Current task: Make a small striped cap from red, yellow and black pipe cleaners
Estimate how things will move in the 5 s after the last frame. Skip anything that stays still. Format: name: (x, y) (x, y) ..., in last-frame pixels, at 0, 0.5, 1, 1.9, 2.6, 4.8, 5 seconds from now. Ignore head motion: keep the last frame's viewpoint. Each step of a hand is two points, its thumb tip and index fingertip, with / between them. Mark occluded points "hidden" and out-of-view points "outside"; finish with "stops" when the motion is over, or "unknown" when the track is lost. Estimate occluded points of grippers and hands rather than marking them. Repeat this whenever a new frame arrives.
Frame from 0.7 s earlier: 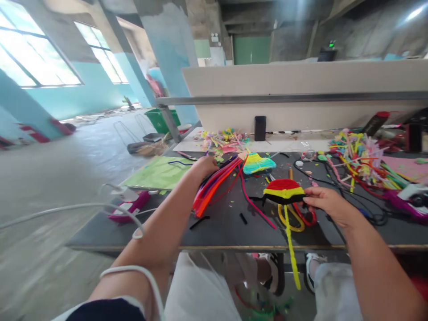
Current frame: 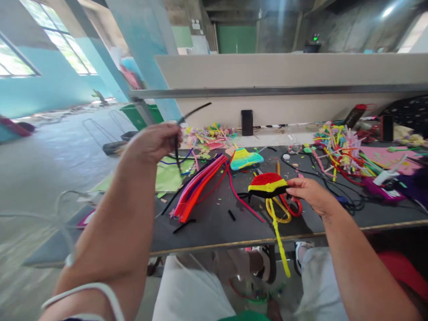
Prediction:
red, yellow and black striped pipe cleaner cap: (268, 185) (270, 183) (267, 184) (255, 189) (249, 184) (264, 189) (267, 195)
black pipe cleaner: (179, 124) (219, 158) (219, 219) (238, 214) (237, 211) (262, 211) (271, 202)
left hand: (184, 131)/(181, 132) (237, 176)/(232, 176) (244, 213)/(239, 212) (264, 209)/(257, 209) (252, 207)/(252, 206) unknown
right hand: (286, 193)/(282, 188) (289, 189)/(284, 187) (285, 190)/(281, 186) (273, 193)/(267, 188) (260, 206)/(262, 210) (262, 200)/(253, 199) (280, 185)/(275, 188)

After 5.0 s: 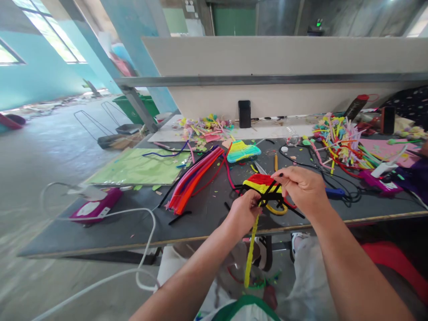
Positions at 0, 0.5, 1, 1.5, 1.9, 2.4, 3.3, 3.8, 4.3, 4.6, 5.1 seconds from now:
red, yellow and black striped pipe cleaner cap: (262, 186) (271, 194) (268, 193) (259, 173) (266, 164) (276, 150) (265, 156) stops
black pipe cleaner: (266, 193) (272, 190) (270, 191) (261, 172) (268, 161) (278, 147) (261, 152) (262, 151) (264, 159) (263, 157) (263, 164)
left hand: (259, 211)/(261, 201) (261, 214)/(263, 210) (262, 206)/(264, 210) (253, 190)/(256, 194) (259, 181)/(262, 186) (258, 159)/(262, 158) (259, 168)/(257, 168) (258, 167)/(257, 168) (257, 170)/(259, 171) (258, 169)/(259, 168) (260, 168)/(260, 166)
right hand: (275, 176)/(270, 179) (287, 165)/(286, 164) (282, 172)/(280, 164) (301, 168)/(315, 155) (261, 179)/(264, 174) (273, 164)/(278, 159) (264, 170)/(266, 173) stops

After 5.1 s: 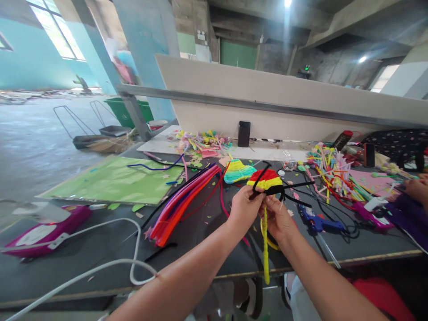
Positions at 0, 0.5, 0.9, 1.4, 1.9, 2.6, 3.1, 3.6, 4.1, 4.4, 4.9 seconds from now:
red, yellow and black striped pipe cleaner cap: (266, 182) (267, 186) (267, 183) (269, 186) (268, 186) (267, 181) (276, 187) (280, 185) (277, 186) (274, 187) (273, 189)
black pipe cleaner: (265, 191) (265, 193) (266, 193) (270, 195) (267, 197) (265, 191) (270, 199) (276, 197) stops
left hand: (262, 195)/(262, 193) (261, 197)/(263, 197) (266, 196)/(262, 195) (262, 199)/(264, 200) (257, 194)/(255, 196) (258, 191)/(256, 193) (265, 198)/(266, 198) (272, 205)/(270, 197) (260, 196)/(252, 181) (264, 203)/(271, 201) (269, 211)/(275, 207)
right hand: (266, 199)/(267, 198) (265, 202)/(268, 201) (264, 200)/(267, 197) (288, 194)/(282, 193) (292, 200)/(284, 208) (286, 202)/(281, 192) (266, 202)/(270, 199) (276, 203)/(279, 203) (276, 201)/(278, 204) (272, 205)/(273, 207) (273, 207)/(274, 210)

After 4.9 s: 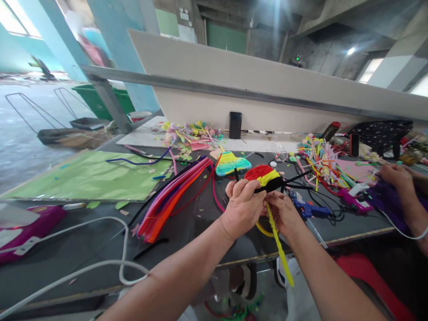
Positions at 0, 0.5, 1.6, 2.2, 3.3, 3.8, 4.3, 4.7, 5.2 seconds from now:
red, yellow and black striped pipe cleaner cap: (265, 178) (269, 178) (270, 177) (269, 183) (273, 176) stops
left hand: (261, 200)/(267, 197) (253, 201)/(270, 194) (262, 195)/(262, 192) (261, 196)/(264, 197) (248, 180)/(246, 180) (248, 179)/(247, 178) (246, 178)/(243, 180) (248, 178)/(242, 183) (250, 181)/(245, 186)
right hand: (265, 196)/(266, 200) (267, 198)/(268, 198) (267, 196)/(268, 195) (267, 203)/(265, 201) (273, 191)/(273, 194) stops

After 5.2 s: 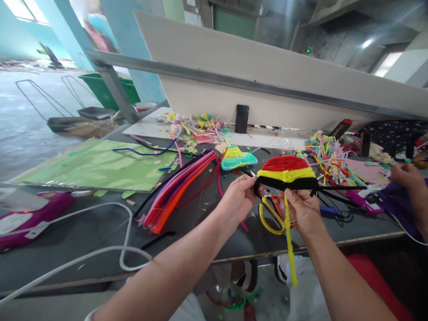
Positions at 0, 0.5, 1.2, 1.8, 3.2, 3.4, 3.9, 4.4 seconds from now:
red, yellow and black striped pipe cleaner cap: (287, 174) (294, 170) (295, 173) (297, 174) (292, 176) (292, 176) (290, 175) (299, 177)
black pipe cleaner: (286, 186) (291, 184) (294, 186) (296, 188) (292, 190) (291, 190) (290, 189) (300, 192)
left hand: (259, 177)/(253, 182) (253, 180)/(250, 174) (260, 187)/(271, 183) (262, 185)/(266, 186) (269, 191)/(260, 189) (269, 188)/(258, 189) (269, 186)/(261, 190) (274, 189)/(268, 198)
right hand: (285, 191)/(283, 193) (291, 187)/(290, 189) (292, 190)/(290, 193) (295, 192)/(293, 196) (289, 195)/(287, 201) (289, 195)/(287, 202) (288, 194)/(287, 197) (291, 197)/(289, 194)

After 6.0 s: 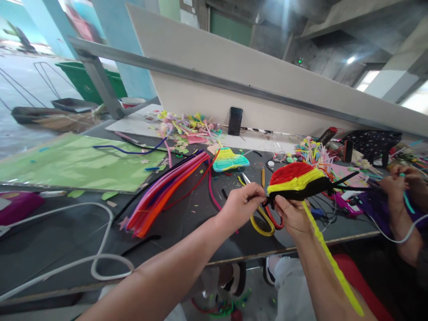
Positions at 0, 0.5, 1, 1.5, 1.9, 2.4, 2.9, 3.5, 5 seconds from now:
red, yellow and black striped pipe cleaner cap: (298, 181) (295, 179) (295, 178) (294, 177) (294, 181) (281, 171) (284, 177) (287, 178) (283, 178)
black pipe cleaner: (301, 195) (298, 193) (297, 192) (297, 192) (296, 193) (282, 184) (284, 188) (288, 189) (284, 188)
left hand: (264, 199)/(264, 201) (265, 201)/(264, 196) (262, 199)/(264, 196) (271, 195)/(269, 198) (271, 199)/(268, 202) (260, 187)/(256, 190) (263, 190)/(259, 194) (273, 203)/(272, 202) (260, 200)/(257, 197)
right hand: (276, 196)/(276, 205) (272, 194)/(272, 200) (271, 192)/(266, 192) (271, 192)/(269, 189) (273, 194)/(273, 190) (286, 196)/(284, 192) (290, 196)/(284, 196) (290, 192)/(293, 203) (284, 191)/(285, 200)

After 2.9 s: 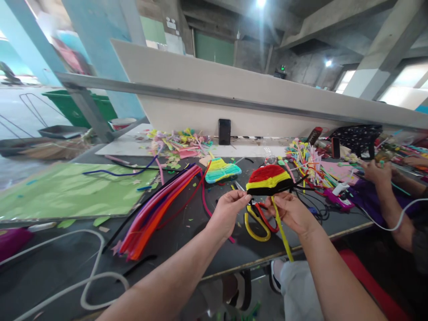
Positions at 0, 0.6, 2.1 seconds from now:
left hand: (251, 196)/(248, 200) (259, 208)/(260, 207) (251, 206)/(248, 204)
right hand: (276, 199)/(272, 199) (277, 195)/(281, 205) (272, 194)/(274, 203)

